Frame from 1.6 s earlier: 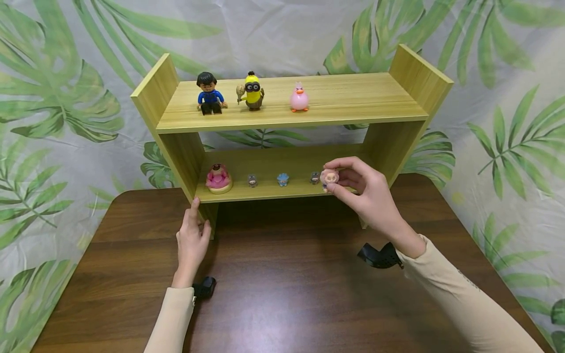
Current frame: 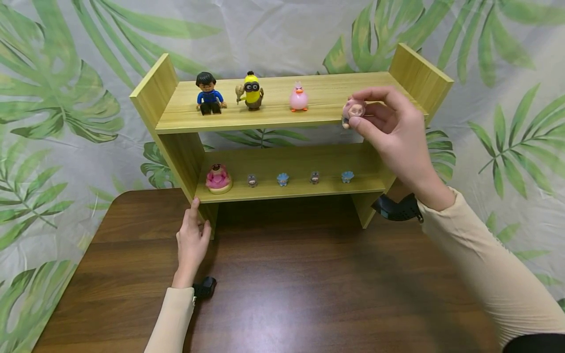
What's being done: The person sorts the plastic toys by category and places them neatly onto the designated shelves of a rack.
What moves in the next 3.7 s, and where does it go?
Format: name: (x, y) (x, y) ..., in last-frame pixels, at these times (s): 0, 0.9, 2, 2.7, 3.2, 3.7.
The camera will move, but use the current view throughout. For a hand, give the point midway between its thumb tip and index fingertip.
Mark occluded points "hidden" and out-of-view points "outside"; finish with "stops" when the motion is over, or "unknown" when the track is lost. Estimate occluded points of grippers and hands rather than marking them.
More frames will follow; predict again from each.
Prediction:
small pink animal figurine: (352, 113) (355, 92) stops
right hand: (356, 112) (356, 89) (353, 89) (368, 92) (381, 104) (376, 138)

